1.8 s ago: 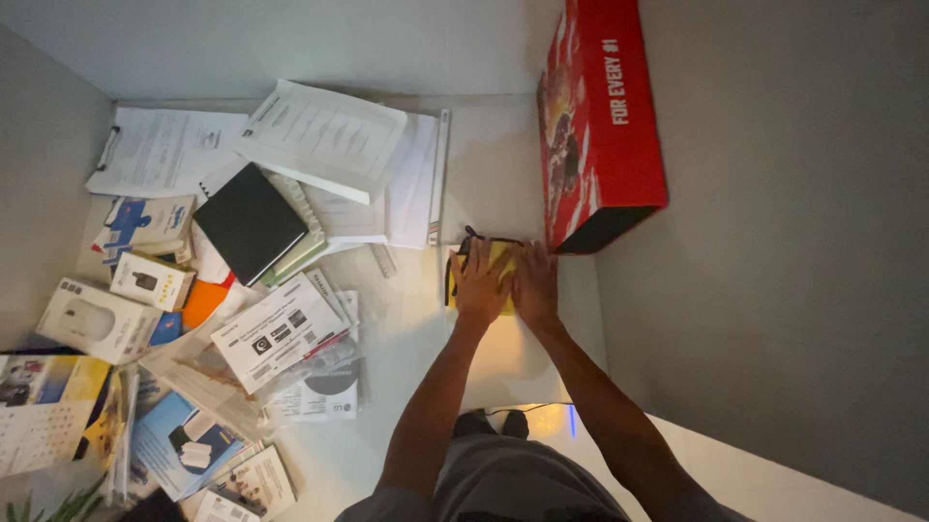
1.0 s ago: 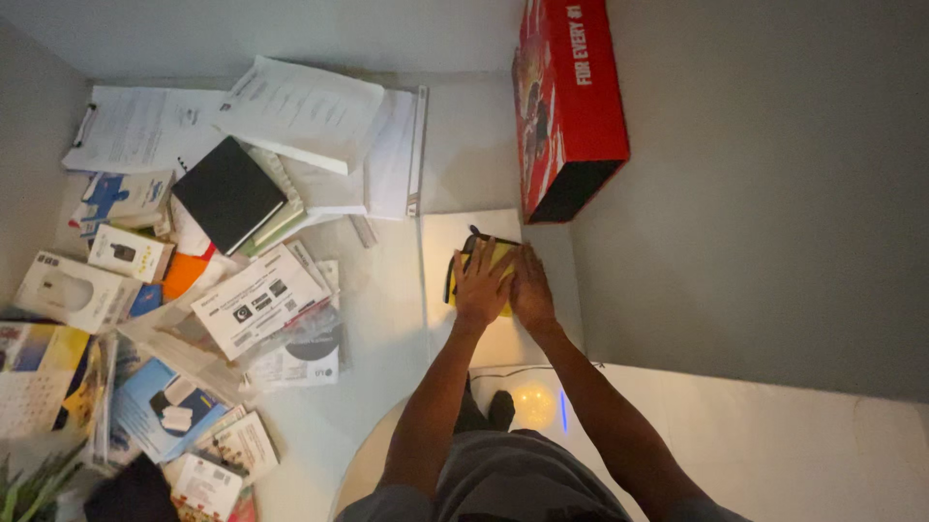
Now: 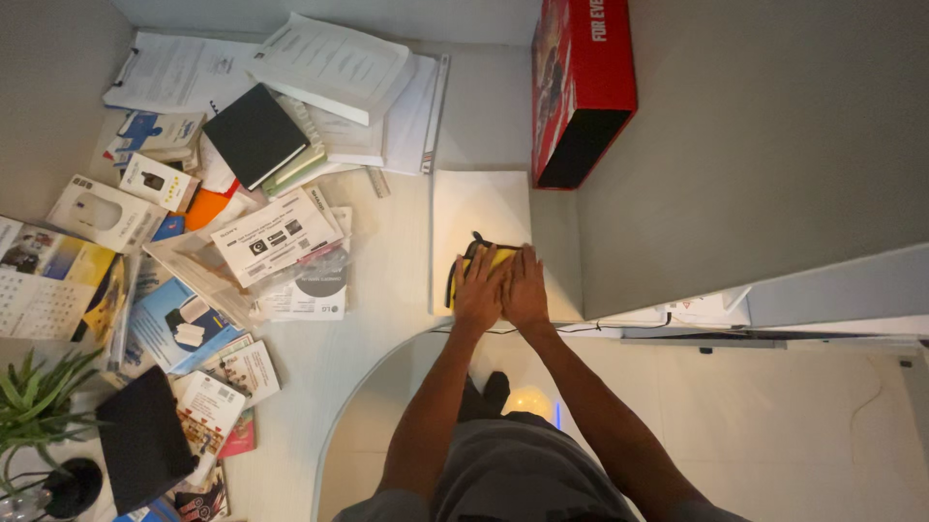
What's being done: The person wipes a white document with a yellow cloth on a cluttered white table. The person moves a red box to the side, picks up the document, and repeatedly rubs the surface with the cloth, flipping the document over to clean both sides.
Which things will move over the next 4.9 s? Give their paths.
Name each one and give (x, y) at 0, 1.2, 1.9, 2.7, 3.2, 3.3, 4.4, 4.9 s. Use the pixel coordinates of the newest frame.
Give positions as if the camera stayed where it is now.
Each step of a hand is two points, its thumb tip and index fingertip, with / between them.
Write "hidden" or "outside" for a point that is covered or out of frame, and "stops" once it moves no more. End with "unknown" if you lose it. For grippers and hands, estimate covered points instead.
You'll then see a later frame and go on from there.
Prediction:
yellow cloth with black trim: (486, 278) (492, 241) (493, 201) (470, 206) (453, 227) (451, 234) (442, 303) (453, 302)
left hand: (505, 280)/(509, 255) (510, 242)/(512, 220) (510, 202)/(511, 184) (487, 204)/(486, 183) (460, 227)/(461, 204) (459, 237)/(458, 211) (455, 302)/(452, 276) (471, 305)/(473, 276)
right hand: (505, 276)/(519, 251) (508, 242)/(529, 217) (508, 202)/(531, 179) (487, 207)/(502, 182) (465, 229)/(469, 199) (463, 236)/(466, 205) (458, 302)/(461, 272) (475, 305)/(480, 273)

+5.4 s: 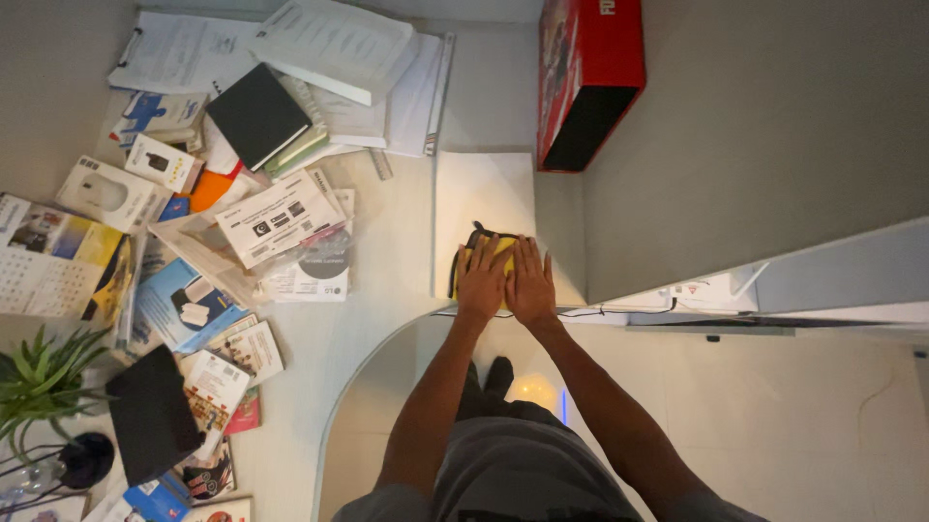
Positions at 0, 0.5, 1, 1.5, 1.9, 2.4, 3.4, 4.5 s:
yellow cloth with black trim: (488, 267) (491, 260) (455, 272) (449, 267) (456, 256) (491, 244) (466, 226) (474, 176)
left hand: (508, 272)/(510, 244) (508, 264)/(510, 237) (465, 273)/(465, 245) (462, 267)/(457, 238) (475, 257)/(473, 227) (514, 250)/(516, 221) (484, 229)/(485, 200) (489, 177)/(489, 149)
right hand: (511, 273)/(519, 243) (510, 267)/(519, 235) (470, 274)/(472, 240) (463, 268)/(466, 235) (477, 258)/(481, 227) (513, 252)/(524, 225) (486, 232)/(494, 200) (487, 181)/(498, 154)

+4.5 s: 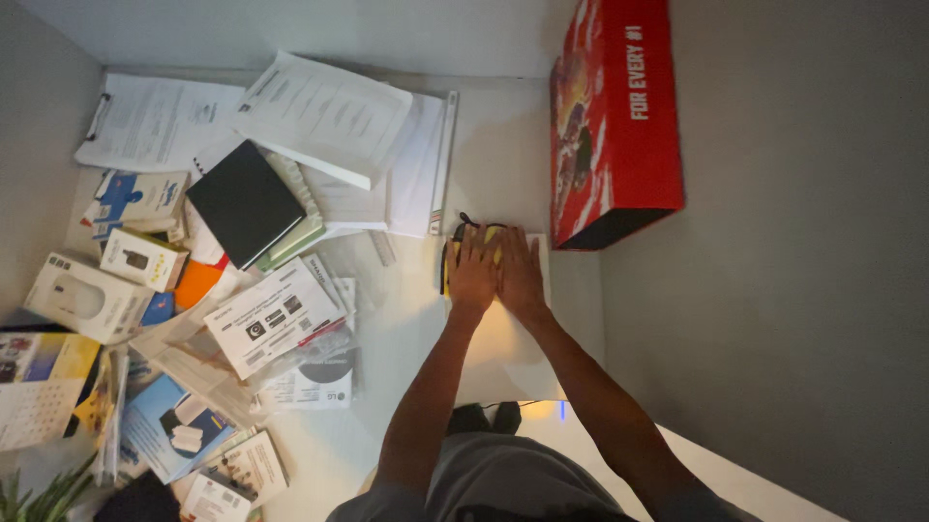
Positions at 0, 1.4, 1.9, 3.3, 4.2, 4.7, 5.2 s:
yellow cloth with black trim: (480, 261) (499, 349) (501, 360) (477, 364) (471, 362) (466, 354) (463, 324)
left hand: (497, 262)/(496, 231) (522, 355)/(521, 327) (524, 365)/(524, 337) (492, 368)/(493, 340) (487, 365)/(488, 335) (484, 355)/(482, 326) (478, 325)/(477, 297)
right hand: (496, 266)/(505, 234) (523, 354)/(531, 321) (527, 364)/(533, 331) (500, 367)/(503, 331) (494, 363)/(498, 327) (490, 355)/(493, 320) (484, 328)/(488, 292)

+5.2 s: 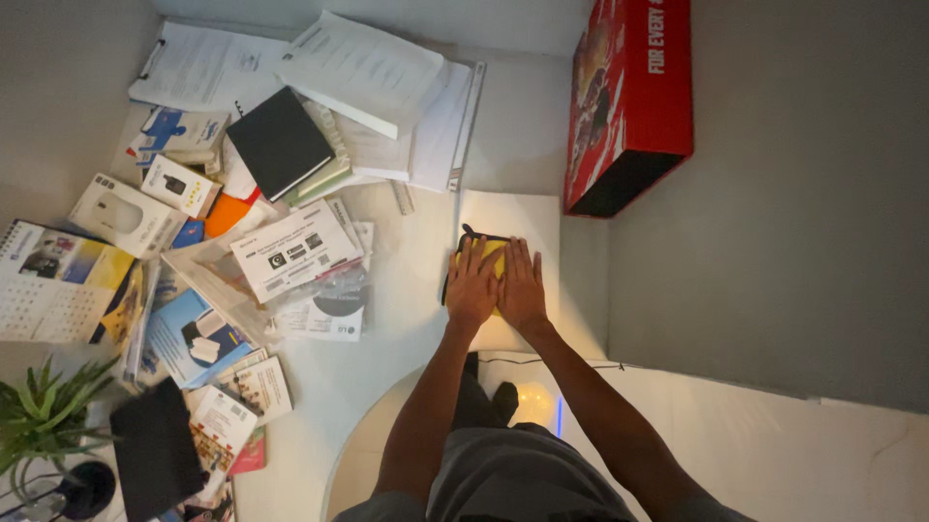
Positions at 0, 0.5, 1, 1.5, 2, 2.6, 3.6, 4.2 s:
yellow cloth with black trim: (482, 271) (486, 229) (486, 215) (486, 223) (495, 248) (504, 279) (507, 305) (508, 304)
left hand: (496, 274)/(499, 246) (499, 233)/(501, 205) (499, 218)/(500, 191) (501, 227)/(502, 198) (512, 253)/(514, 224) (521, 287)/(525, 258) (524, 312)/(527, 284) (524, 308)/(527, 281)
right hand: (501, 279)/(510, 244) (501, 239)/(511, 207) (500, 222)/(510, 192) (504, 232)/(513, 203) (515, 256)/(525, 226) (526, 288)/(535, 259) (531, 313)/(539, 282) (530, 312)/(539, 281)

